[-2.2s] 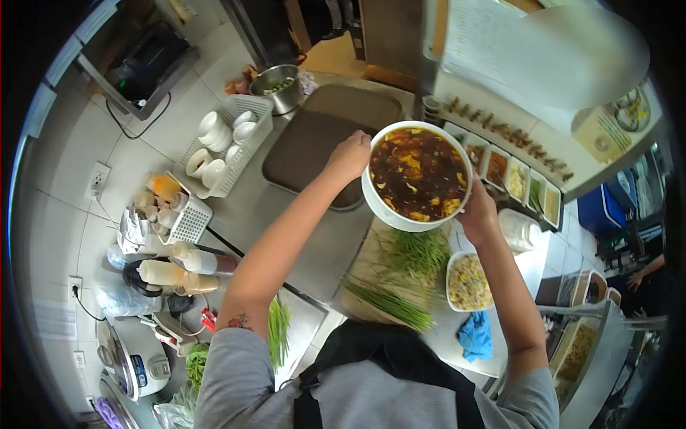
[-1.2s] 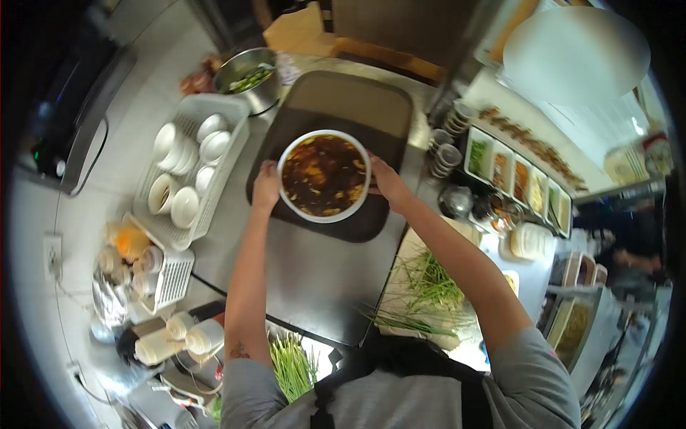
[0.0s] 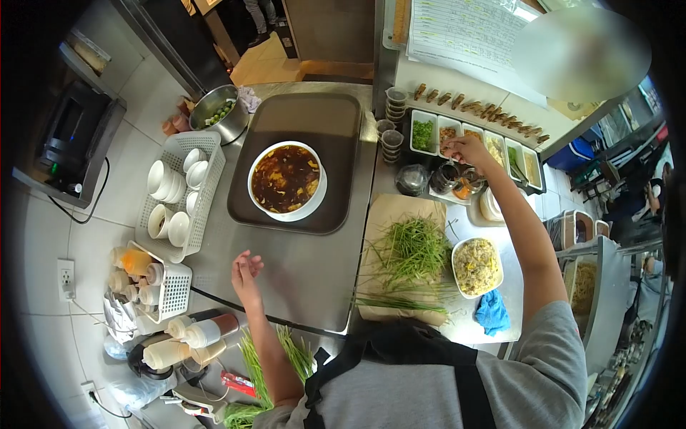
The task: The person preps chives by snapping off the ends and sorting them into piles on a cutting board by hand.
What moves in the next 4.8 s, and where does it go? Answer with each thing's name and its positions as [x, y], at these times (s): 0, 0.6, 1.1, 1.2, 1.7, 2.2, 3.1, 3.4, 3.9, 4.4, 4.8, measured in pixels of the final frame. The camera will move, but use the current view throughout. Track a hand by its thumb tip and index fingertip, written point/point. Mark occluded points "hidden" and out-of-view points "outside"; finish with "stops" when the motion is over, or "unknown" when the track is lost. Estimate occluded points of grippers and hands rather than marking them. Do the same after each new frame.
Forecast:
metal garnish spoon: [439, 144] [382, 124] [299, 147] [294, 145] [303, 145] [453, 138] [450, 145] stops
light wooden clothespin: hidden hidden hidden hidden hidden hidden [506, 115] [477, 105] [361, 148] [334, 164] [334, 164]
left hand: [241, 257]/[247, 252] [240, 265]/[247, 258] [239, 277]/[244, 270] [240, 277]/[245, 271] [240, 273]/[245, 267] [263, 263]/[267, 260] [340, 293]/[340, 283] [340, 268]/[339, 259] [284, 266]/[283, 256] [162, 253]/[149, 238] unknown
right hand: [452, 144]/[444, 143] [405, 131]/[396, 129] [316, 149]/[309, 146] [312, 150]/[303, 144] [331, 157]/[320, 143] [447, 149]/[444, 142] [509, 117]/[508, 112] [481, 107]/[481, 102] [383, 133]/[383, 132] [352, 172]/[353, 163] [410, 191]/[413, 167]

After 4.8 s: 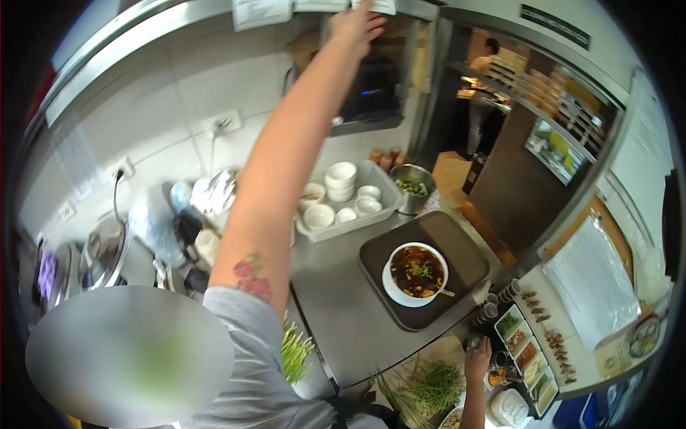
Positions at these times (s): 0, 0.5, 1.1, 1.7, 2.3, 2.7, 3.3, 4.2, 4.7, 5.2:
square dish of fried rice: [452, 420] [452, 420] [452, 420] [452, 420] [457, 426] outside outside outside outside outside
white paper order ticket: [377, 6] [194, 179] [209, 182] hidden hidden hidden hidden hidden hidden hidden
left hand: [366, 5]/[371, 13] [192, 188]/[187, 187] [201, 165]/[196, 164] [203, 162]/[184, 151] [419, 414]/[426, 411] outside/[418, 427] [445, 422]/[450, 416] [468, 416]/[467, 416] [455, 385]/[457, 380] [412, 319]/[420, 302]
right hand: [472, 348]/[487, 336] [456, 341]/[474, 328] [462, 362]/[459, 356] [473, 423]/[477, 415] outside outside outside outside outside outside

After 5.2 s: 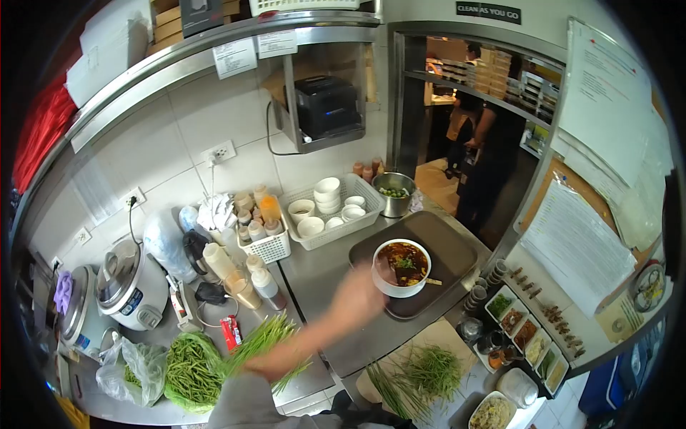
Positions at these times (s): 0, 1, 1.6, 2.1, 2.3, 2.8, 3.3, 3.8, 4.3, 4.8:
dark wooden clothespin: [574, 344] [574, 344] [577, 339] [517, 412] stops
left hand: [382, 292]/[388, 276] [365, 233]/[372, 212] [408, 389]/[415, 384] [412, 393]/[421, 389] [403, 393]/[411, 390] [400, 408]/[408, 405] [386, 415]/[396, 411] [380, 415]/[390, 412] [386, 414]/[393, 408] [398, 409]/[403, 404]
right hand: [528, 428]/outside [579, 389]/[571, 393] [584, 339]/[585, 338] [524, 412]/[529, 413] [518, 411]/[532, 410] outside/[424, 428] outside/[420, 425] [404, 421]/[412, 415] [417, 416]/[422, 411] [411, 425]/[422, 415]

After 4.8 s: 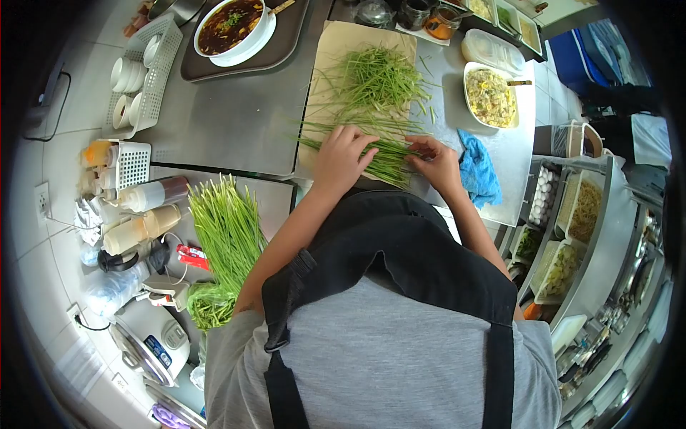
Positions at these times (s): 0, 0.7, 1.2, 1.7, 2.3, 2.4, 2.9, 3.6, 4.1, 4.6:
few green chive stalks: hidden [392, 127] [385, 112] [372, 101] [288, 92] [286, 94] [279, 105] [198, 238] hidden hidden
left hand: [376, 153]/[375, 141] [381, 132]/[377, 129] [383, 121]/[382, 119] [357, 111]/[353, 108] [277, 83]/[293, 76] [273, 86]/[289, 77] [264, 101]/[282, 90] [201, 240]/[196, 242] unknown
right hand: [411, 158]/[410, 138] [413, 143]/[417, 132] [400, 104]/[398, 101] [394, 85]/[393, 81] [353, 118]/[355, 121] [335, 134]/[334, 137] [315, 141]/[310, 147] [384, 90]/[388, 86] [393, 73]/[391, 66] [400, 78]/[396, 71]

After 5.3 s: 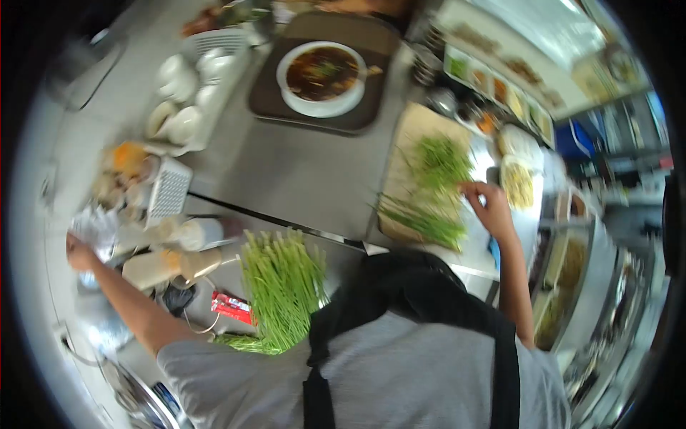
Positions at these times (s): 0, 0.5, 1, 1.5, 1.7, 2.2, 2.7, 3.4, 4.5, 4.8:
chive stalk with curved pale tip: hidden hidden [448, 247] [465, 224] [475, 204] [466, 151] [445, 159] [299, 265] hidden hidden
left hand: [69, 231]/[71, 238] [166, 219]/[148, 197] [438, 254]/[439, 250] [458, 230]/[456, 224] [465, 207]/[459, 206] [477, 147]/[467, 140] [448, 143]/[440, 134] [301, 259]/[287, 249] [440, 252]/[441, 246] [441, 251]/[442, 240]
right hand: [470, 192]/[464, 185] [478, 232]/[477, 227] [466, 248]/[466, 243] [481, 225]/[477, 220] [506, 203]/[500, 194] [480, 213]/[468, 208] [458, 228]/[450, 226] [472, 180]/[461, 176] [462, 249]/[463, 244] [462, 252]/[464, 244]

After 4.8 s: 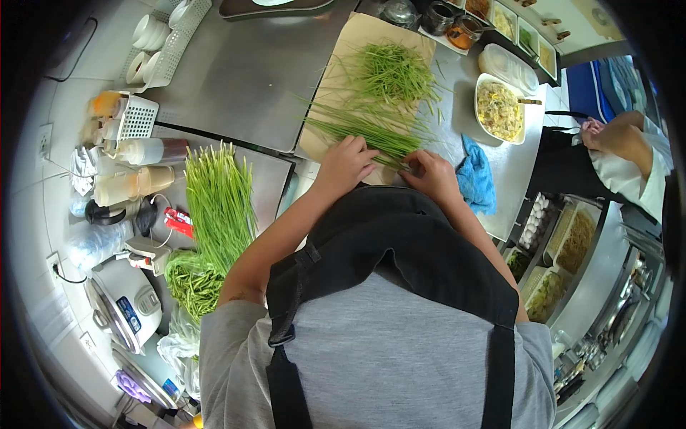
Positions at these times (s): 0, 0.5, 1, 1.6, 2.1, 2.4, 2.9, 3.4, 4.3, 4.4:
few green chive stalks: [384, 162] [388, 142] [401, 98] [393, 49] [360, 33] [361, 34] [362, 37] [344, 36] [337, 41] [336, 42]
left hand: [375, 168]/[376, 155] [376, 145]/[375, 135] [394, 103]/[388, 97] [394, 57]/[403, 59] [360, 21]/[370, 20] [366, 25]/[375, 24] [364, 36]/[373, 32] [342, 32]/[352, 28] [336, 33]/[345, 30] [335, 34]/[344, 30]
right hand: [406, 173]/[409, 164] [408, 155]/[409, 140] [417, 111]/[411, 105] [441, 64]/[433, 50] [386, 109]/[376, 113] [394, 91]/[377, 92] [396, 76]/[392, 83] [400, 64]/[397, 64] [386, 88]/[371, 84] [381, 91]/[367, 90]

